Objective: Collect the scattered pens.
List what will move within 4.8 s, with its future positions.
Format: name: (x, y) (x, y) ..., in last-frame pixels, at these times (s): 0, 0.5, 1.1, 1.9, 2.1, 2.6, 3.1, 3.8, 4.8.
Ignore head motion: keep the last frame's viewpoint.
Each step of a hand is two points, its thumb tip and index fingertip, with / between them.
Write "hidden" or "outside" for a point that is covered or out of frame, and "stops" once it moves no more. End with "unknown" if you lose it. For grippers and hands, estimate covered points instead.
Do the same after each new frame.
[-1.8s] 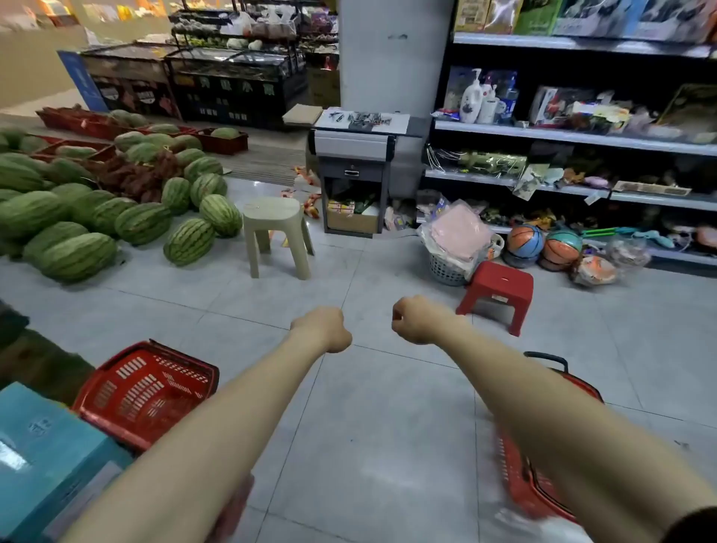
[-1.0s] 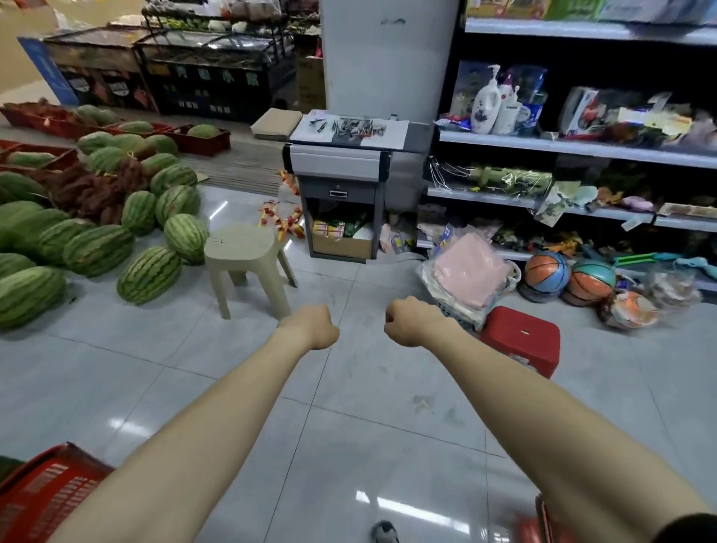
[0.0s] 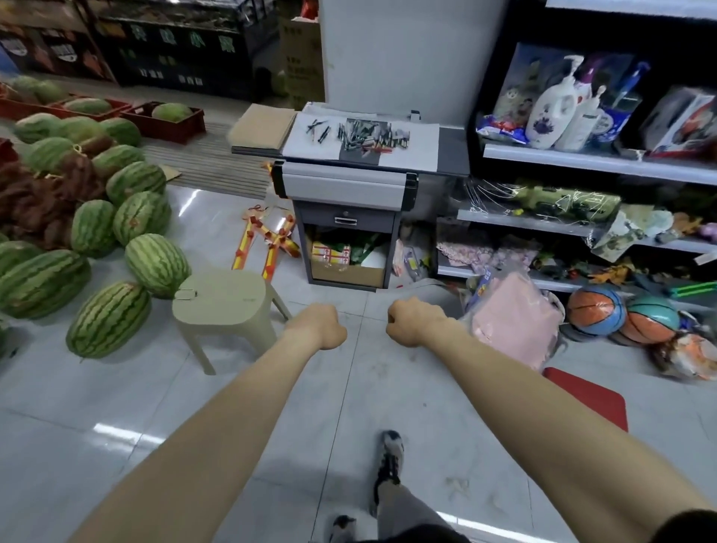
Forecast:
black pen: hidden hidden hidden hidden hidden (353, 149) (353, 149) (355, 146) (326, 145)
left hand: (334, 328)/(329, 334) (352, 232)/(345, 236) (324, 161)/(321, 165) (348, 118)/(346, 125) (346, 119)/(345, 126) (341, 127)/(341, 132) (344, 141)/(344, 143) (348, 144)/(346, 144) (321, 132)/(325, 134)
right hand: (395, 323)/(396, 321) (389, 222)/(391, 225) (357, 154)/(359, 161) (375, 116)/(378, 119) (374, 117)/(376, 120) (372, 121)/(374, 124) (373, 136)/(371, 138) (370, 134)/(369, 137) (355, 128)/(353, 128)

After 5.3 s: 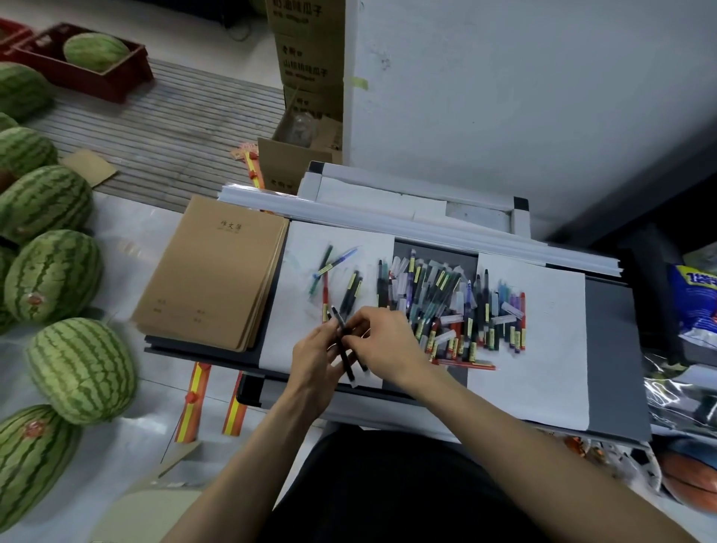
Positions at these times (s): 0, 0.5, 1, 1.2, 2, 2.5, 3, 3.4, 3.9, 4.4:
black pen: (344, 349) (311, 342) (306, 343) (304, 345) hidden hidden hidden hidden hidden hidden
small bunch of black pens: (351, 293) (342, 314) (340, 318) (339, 317) (319, 322) (306, 320) (283, 315) (290, 315) (291, 323) (287, 328)
blue pen: (336, 261) (336, 261) (336, 261) (336, 261) (336, 261) (336, 261) (327, 267) (306, 308) (297, 313) hidden
left hand: (338, 321)/(351, 327) (298, 320)/(310, 322) (293, 322)/(306, 325) (292, 322)/(304, 325) (311, 303)/(321, 304) (300, 301)/(314, 304) (284, 295)/(290, 297) (291, 296)/(301, 296) (291, 297)/(305, 299) (295, 311)/(300, 305)
right hand: (346, 334)/(348, 329) (364, 298)/(338, 292) (352, 306)/(336, 305) (359, 298)/(341, 301) (316, 316)/(317, 314) (336, 282)/(330, 289) (335, 261)/(337, 268) (300, 300)/(311, 310) (294, 306)/(302, 318) (325, 309)/(336, 319)

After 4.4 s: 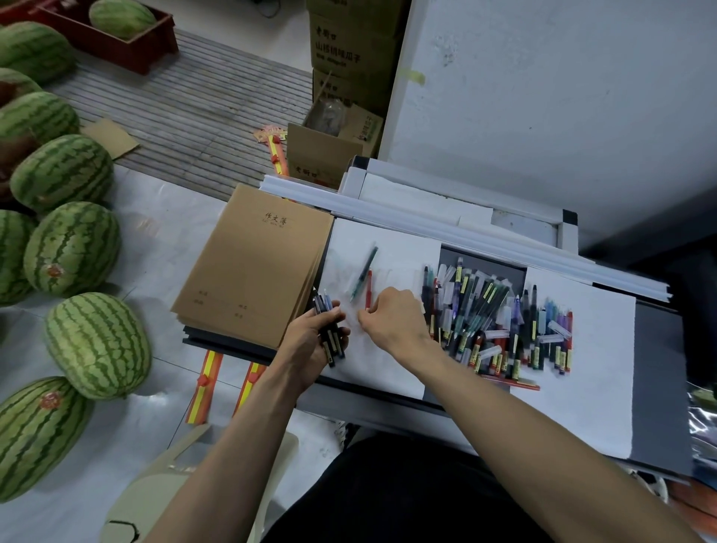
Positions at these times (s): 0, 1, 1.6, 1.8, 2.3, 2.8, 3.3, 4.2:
small bunch of black pens: (329, 330) (317, 321) (313, 312) (314, 305) (314, 287) (323, 290) (310, 270) (354, 264)
red pen: (369, 291) (326, 310) (323, 306) (323, 301) hidden hidden hidden hidden
green pen: (365, 271) (365, 273) (351, 280) (347, 269) hidden hidden hidden hidden
left hand: (340, 313)/(344, 307) (330, 303)/(333, 301) (324, 295)/(329, 295) (324, 288)/(328, 292) (336, 286)/(330, 294) (334, 292)/(329, 296) (310, 288)/(310, 281) (344, 285)/(331, 271)
right hand: (369, 314)/(384, 326) (377, 281)/(363, 277) (368, 264)/(360, 269) (352, 279)/(351, 271) (327, 308)/(326, 302) (335, 322)/(329, 316) (321, 298)/(324, 266) (360, 305)/(366, 274)

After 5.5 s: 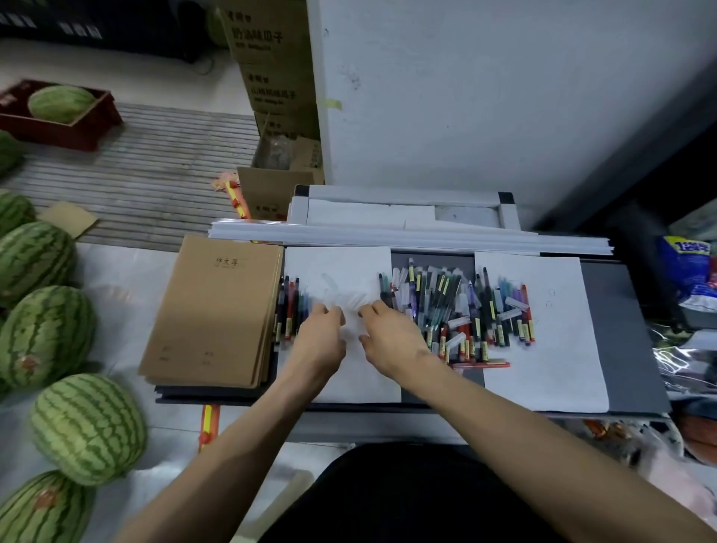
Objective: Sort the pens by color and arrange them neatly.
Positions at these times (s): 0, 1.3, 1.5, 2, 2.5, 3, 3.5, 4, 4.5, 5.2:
clear pen caps: (332, 293) (332, 293) (332, 293) (332, 293) (334, 305) (327, 308) (331, 302) (313, 305) (421, 308) (571, 314)
clear pen caps: (356, 300) (379, 320) (406, 332) (396, 322) (385, 311) (386, 313) (372, 306) (359, 300) (470, 315) (563, 322)
left hand: (335, 337)/(339, 320) (331, 306)/(326, 292) (328, 306)/(324, 299) (323, 304)/(309, 313) (342, 297)/(338, 312) (329, 301)/(338, 306) (332, 301)/(325, 297) (312, 287)/(324, 303) (428, 293)/(432, 296) (566, 305)/(577, 304)
right hand: (365, 335)/(364, 313) (386, 321)/(376, 303) (401, 321)/(392, 322) (379, 322)/(384, 324) (382, 315)/(386, 323) (377, 290)/(379, 311) (365, 290)/(381, 287) (371, 290)/(380, 302) (476, 295)/(468, 312) (588, 311)/(571, 312)

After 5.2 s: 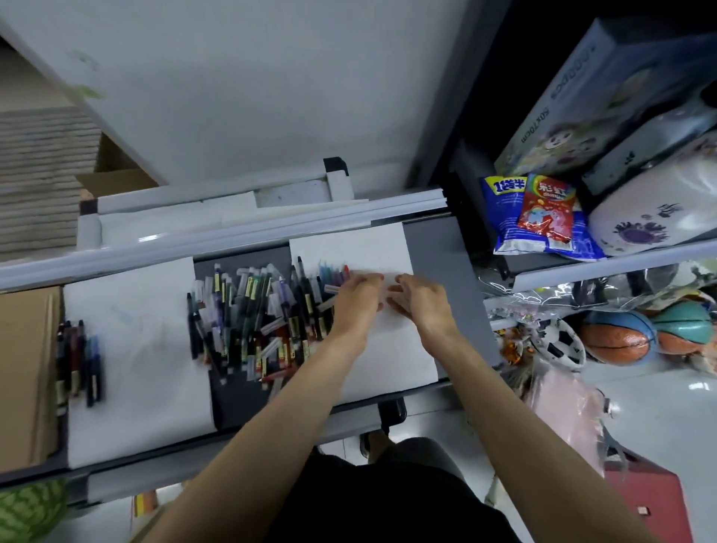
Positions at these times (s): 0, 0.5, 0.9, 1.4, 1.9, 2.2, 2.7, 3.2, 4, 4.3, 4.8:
clear pen caps: (384, 291) (390, 287) (375, 279) (376, 292) stops
clear pen caps: (397, 293) (398, 291) (383, 286) (386, 297) stops
dark green pen: hidden hidden hidden hidden (182, 338) (183, 337) (186, 335) (189, 332) (168, 340) (168, 335) (151, 332)
bunch of dark green pens: (253, 305) (253, 305) (253, 305) (253, 305) (253, 305) (253, 305) (253, 305) (253, 305) (238, 320) (231, 317) (204, 291)
left hand: (378, 282)/(387, 279) (381, 302)/(382, 274) (361, 312)/(377, 285) (253, 349)/(271, 335) (181, 360)/(179, 349) (206, 343)/(186, 360) (219, 335)/(197, 353) (180, 342)/(177, 354) (147, 358)/(154, 361) (144, 355)/(151, 357) (123, 350)/(130, 350)
right hand: (403, 282)/(391, 286) (418, 296)/(405, 275) (388, 298)/(384, 281) (293, 339)/(296, 326) (251, 325)/(260, 334) (253, 323)/(270, 340) (268, 311)/(266, 310) (260, 312)/(231, 305) (253, 302)/(235, 308) (255, 294)/(235, 302) (228, 286)/(211, 283)

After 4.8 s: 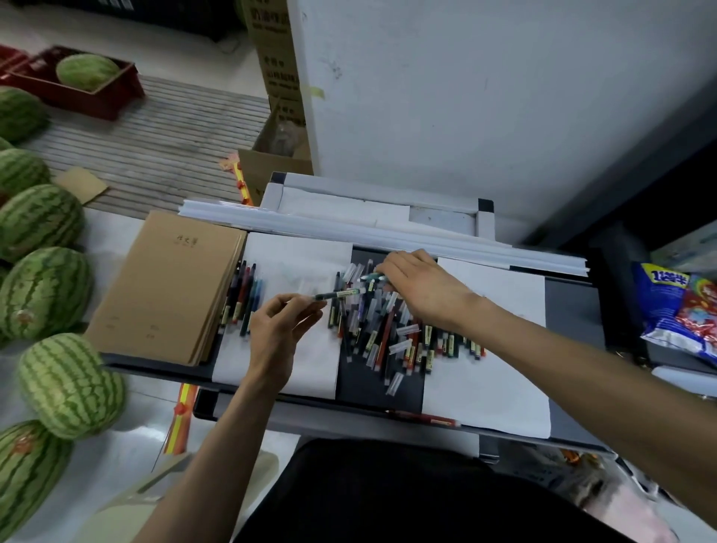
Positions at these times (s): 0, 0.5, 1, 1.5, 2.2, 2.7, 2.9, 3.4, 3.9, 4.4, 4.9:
dark green pen: (334, 294) (308, 329) (319, 342) (320, 355) hidden hidden hidden hidden hidden hidden hidden
bunch of dark green pens: (373, 277) (364, 296) (320, 324) (324, 338) (348, 375) (327, 365) (313, 360) (300, 361) (295, 336) (295, 336) (291, 344)
red pen: (426, 419) (426, 419) (426, 419) (426, 419) (407, 420) (343, 336) (322, 330) (310, 337) (305, 317) (305, 319) (300, 326)
purple pen: hidden hidden hidden hidden (368, 284) (368, 284) (368, 284) (368, 284) (362, 280) (357, 276) (351, 272)
left hand: (310, 300)/(312, 303) (303, 296)/(305, 297) (319, 304)/(333, 303) (328, 320)/(348, 323) (362, 355)/(368, 355) (335, 346)/(352, 347) (315, 338)/(331, 339) (308, 335)/(321, 340) (305, 316)/(308, 317) (304, 317)/(308, 318) (299, 325)/(304, 325)
right hand: (397, 279)/(382, 272) (346, 282)/(342, 288) (311, 315)/(307, 313) (333, 327)/(327, 314) (428, 425)/(424, 417) (334, 350)/(341, 348) (314, 346)/(324, 341) (327, 332)/(323, 338) (379, 289)/(362, 282) (374, 295)/(360, 298) (391, 278)/(363, 265)

